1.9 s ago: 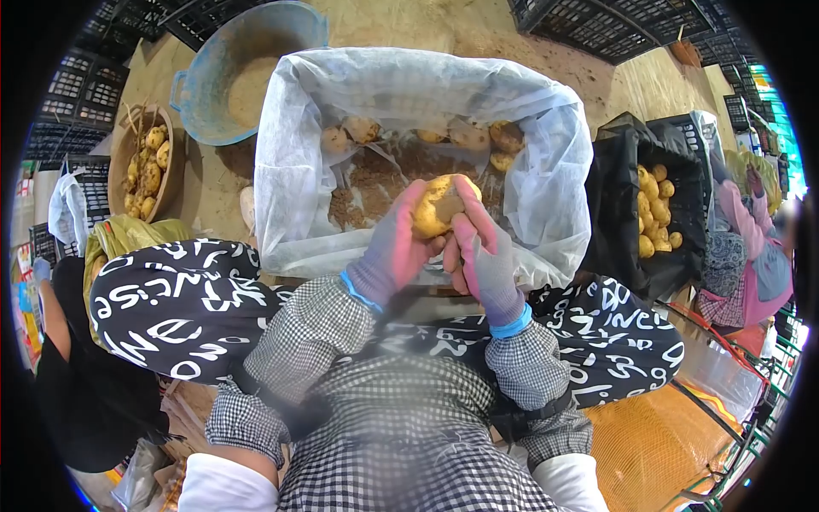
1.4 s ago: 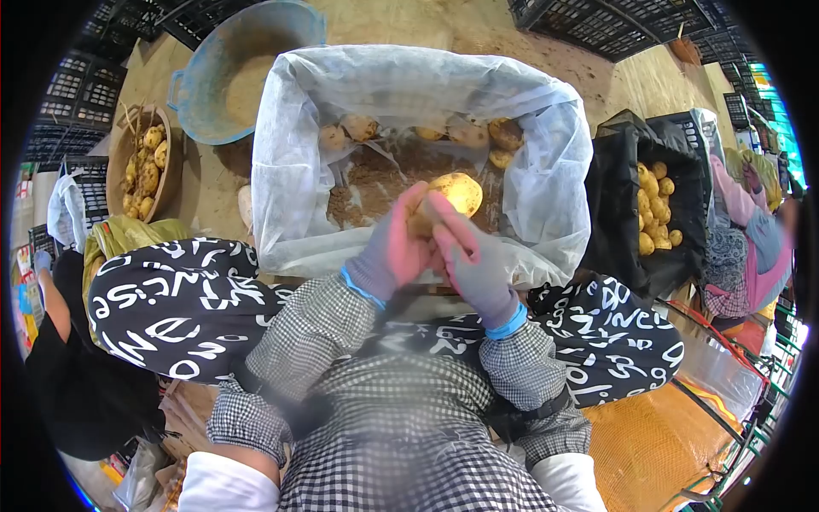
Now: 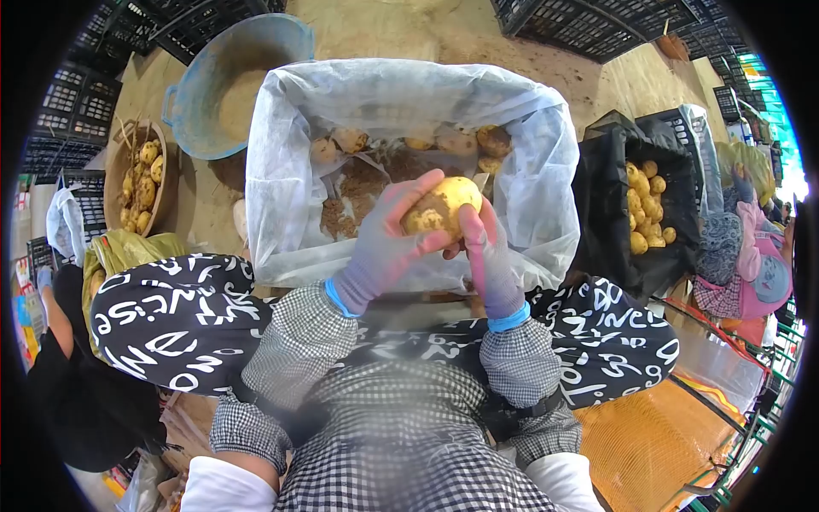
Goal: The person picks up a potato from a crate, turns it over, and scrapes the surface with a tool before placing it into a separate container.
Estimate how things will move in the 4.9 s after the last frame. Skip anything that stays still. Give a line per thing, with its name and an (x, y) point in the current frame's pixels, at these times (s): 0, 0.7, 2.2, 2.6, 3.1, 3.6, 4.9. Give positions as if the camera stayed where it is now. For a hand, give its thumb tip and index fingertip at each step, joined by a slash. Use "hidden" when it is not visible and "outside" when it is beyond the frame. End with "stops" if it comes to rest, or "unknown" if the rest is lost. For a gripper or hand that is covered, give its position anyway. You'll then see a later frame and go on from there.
large oval yellow potato: (443, 209) (441, 217) (447, 257) (676, 210) hidden hidden hidden
round yellow potato: (420, 141) (420, 141) (420, 141) (436, 149) (469, 166) (472, 216) (466, 220)
flat scraper with green string: hidden hidden hidden (658, 228) hidden hidden (490, 200)
left hand: (442, 231)/(438, 175) (440, 235)/(440, 186) (447, 193)/(449, 197) (428, 153)/(407, 137) (476, 187)/(464, 142) (451, 226)/(463, 183) (454, 231)/(460, 180)
right hand: (467, 205)/(455, 192) (459, 230)/(460, 197) (466, 233)/(445, 216) (688, 234)/(669, 205) (522, 185)/(503, 179) (496, 232)/(462, 191) (489, 209)/(455, 207)

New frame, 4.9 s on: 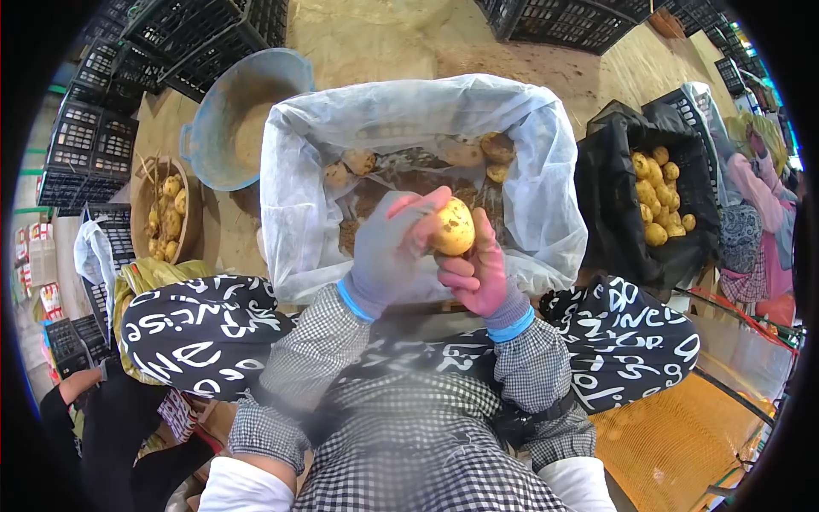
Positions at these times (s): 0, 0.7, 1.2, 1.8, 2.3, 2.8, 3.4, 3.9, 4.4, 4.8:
round yellow potato: (450, 227) (452, 232) (576, 185) hidden hidden hidden hidden hidden hidden hidden
mud-patched yellow potato: (360, 161) (360, 161) (360, 161) (402, 184) (446, 210) (444, 224) (419, 212) (411, 227) (415, 230) (415, 233)
flat scraper with green string: (479, 205) hidden hidden (589, 198) (534, 194) (463, 191) (438, 209) (396, 231) (404, 231) (410, 227)
left hand: (442, 238)/(441, 189) (431, 217)/(435, 192) (426, 215)/(426, 197) (385, 174)/(388, 157) (457, 237)/(457, 164) (416, 232)/(426, 196) (380, 188)/(413, 189) (374, 204)/(398, 205) (384, 205)/(404, 207) (382, 205)/(402, 207)
right hand: (479, 214)/(445, 215) (491, 230)/(446, 217) (585, 205)/(574, 175) (612, 198)/(592, 172) (479, 208)/(455, 193) (469, 218)/(441, 200) (448, 227)/(453, 187) (407, 249)/(400, 217) (416, 251)/(407, 219) (417, 250)/(409, 221)

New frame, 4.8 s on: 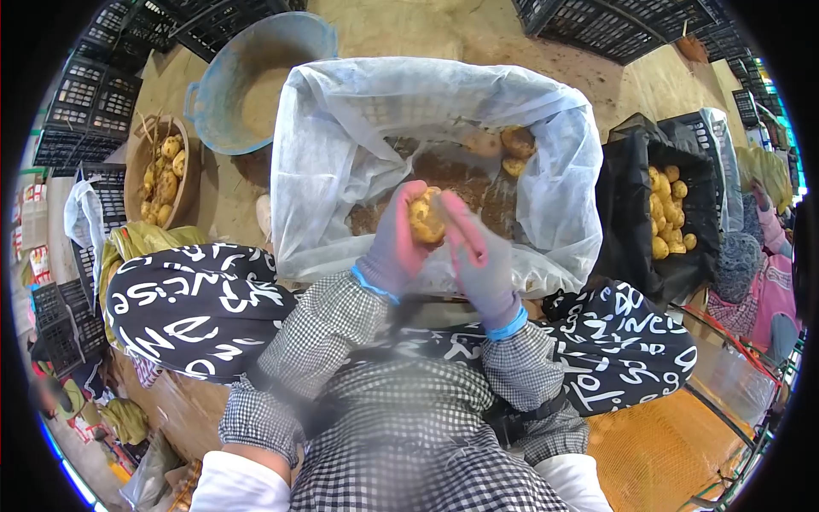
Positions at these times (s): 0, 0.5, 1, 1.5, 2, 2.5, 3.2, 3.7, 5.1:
mud-patched yellow potato: (429, 216) (425, 220) (422, 226) (425, 225) (431, 225) (428, 228) (454, 220) (452, 226) (460, 212)
flat scraper with green string: (440, 211) (433, 217) (432, 220) (438, 217) (442, 215) (439, 218) (483, 181) (479, 191) (500, 186)
left hand: (409, 184)/(429, 189) (414, 185)/(430, 193) (416, 198)/(429, 199) (441, 227)/(422, 195) (421, 192)/(441, 198) (446, 235)/(434, 199) (434, 191)/(460, 202) (442, 206)/(446, 202) (451, 208)/(446, 173)
right hand: (446, 236)/(440, 204) (446, 233)/(442, 201) (440, 245)/(438, 208) (446, 242)/(446, 204) (450, 233)/(449, 199) (444, 241)/(444, 205) (461, 219)/(468, 196) (469, 212)/(470, 209) (486, 224)/(464, 186)

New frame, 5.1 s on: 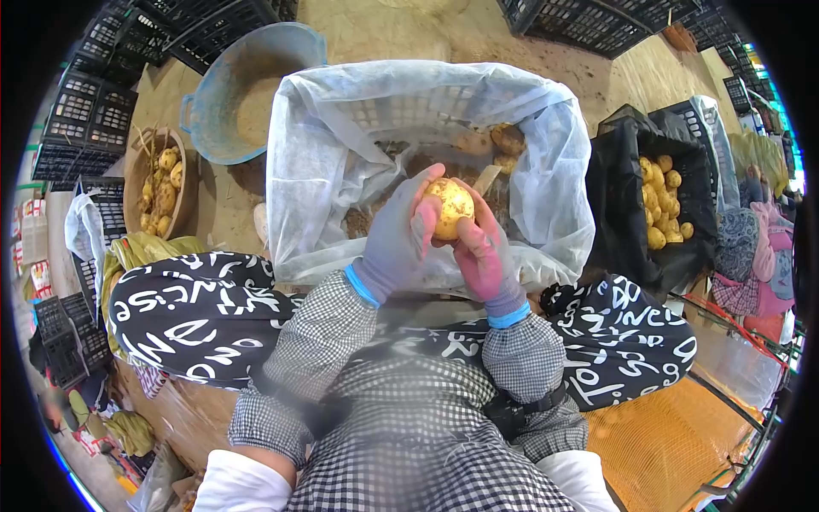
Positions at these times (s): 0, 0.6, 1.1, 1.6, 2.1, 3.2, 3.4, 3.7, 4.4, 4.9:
mud-patched yellow potato: (447, 209) (453, 193) (467, 205) (457, 206) (468, 215) hidden hidden hidden hidden hidden
large oblong pale potato: (472, 142) (472, 142) (472, 142) (472, 142) (472, 142) (437, 148) (412, 172) (435, 195) (443, 214) (431, 226)
flat scraper with green string: (485, 182) (492, 176) (498, 172) (485, 182) hidden (597, 190) (557, 193) (539, 185) (484, 164) (467, 169)
left hand: (436, 204)/(432, 172) (459, 228)/(444, 165) (461, 225)/(458, 187) (467, 239)/(456, 174) (453, 196)/(452, 176) (454, 162)/(436, 143) (422, 172)/(403, 155) (424, 189)/(432, 178) (426, 211)/(438, 177) (407, 198)/(435, 200)
right hand: (472, 219)/(451, 184) (478, 214)/(489, 171) (513, 191)/(479, 185) (501, 204)/(497, 174) (472, 215)/(467, 194) (611, 196)/(595, 175) (575, 188)/(557, 170) (482, 201)/(505, 176) (486, 207)/(468, 182) (475, 227)/(447, 193)

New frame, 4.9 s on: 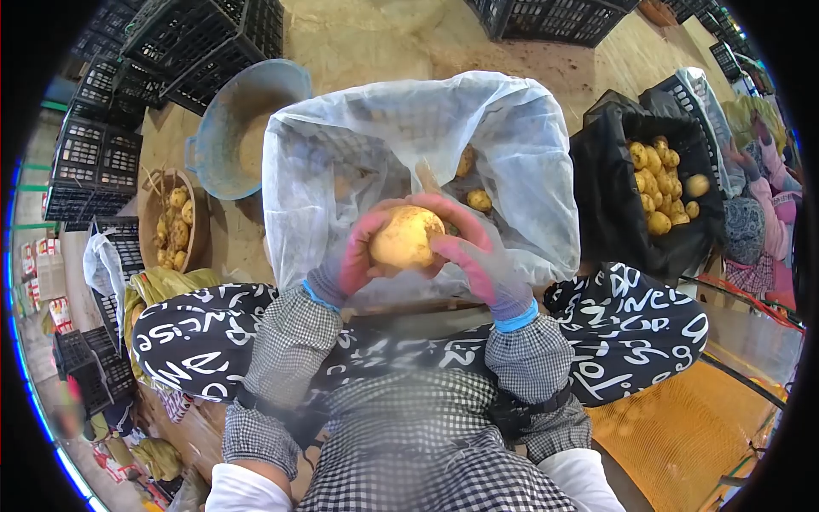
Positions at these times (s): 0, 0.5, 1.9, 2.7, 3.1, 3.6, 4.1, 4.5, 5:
large oblong pale potato: (407, 238) (372, 216) (378, 222) (388, 230) (391, 226) (407, 227) (409, 218) (406, 211) (657, 139)
flat scraper with green string: (429, 180) (440, 217) (426, 239) (434, 243) (454, 204) (448, 183) (526, 185) (584, 189) (642, 197)
left hand: (382, 215)/(413, 214) (344, 191)/(383, 200) (362, 198)/(396, 207) (376, 230)/(389, 211) (393, 248)/(398, 205) (392, 217)/(403, 222) (432, 246)/(409, 180) (415, 234)/(410, 183) (478, 198)/(475, 182)
right hand: (439, 233)/(417, 205) (466, 231)/(448, 199) (457, 240)/(431, 224) (469, 241)/(437, 231) (480, 220)/(454, 196) (411, 241)/(436, 199) (450, 213)/(421, 203) (418, 242)/(442, 182) (668, 196)/(655, 166)

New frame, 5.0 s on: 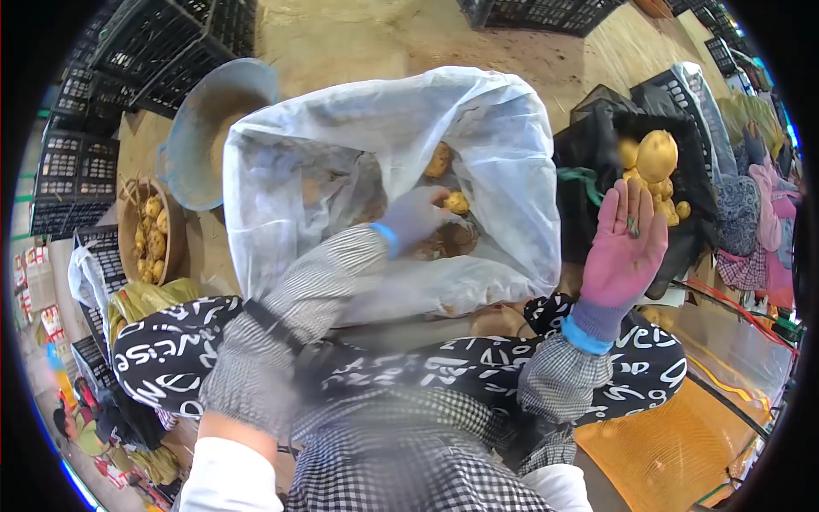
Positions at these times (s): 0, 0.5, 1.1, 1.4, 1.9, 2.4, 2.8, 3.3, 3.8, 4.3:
small speckled yellow potato: (456, 204) (446, 185) (539, 200) (625, 247) hidden hidden hidden hidden hidden hidden
dark muddy potato: (438, 160) (438, 160) (438, 160) (439, 167) (443, 183) (481, 228) (367, 247) (372, 244) (370, 241) (418, 234)
flat scraper with green string: (632, 224) (560, 178) (616, 192) (649, 202) (689, 294) (705, 433) hidden hidden hidden hidden
left hand: (448, 210)/(446, 191) (435, 170)/(454, 179) (455, 201)/(451, 186) (444, 183)/(447, 161) (436, 170)/(466, 180) (445, 213)/(516, 234) (313, 241)/(364, 234) (333, 230)/(362, 222) (344, 228)/(382, 232) (376, 236)/(390, 233)
right hand: (663, 226)/(651, 187) (543, 205)/(542, 181) (562, 217)/(543, 187) (653, 269)/(632, 223) unknown

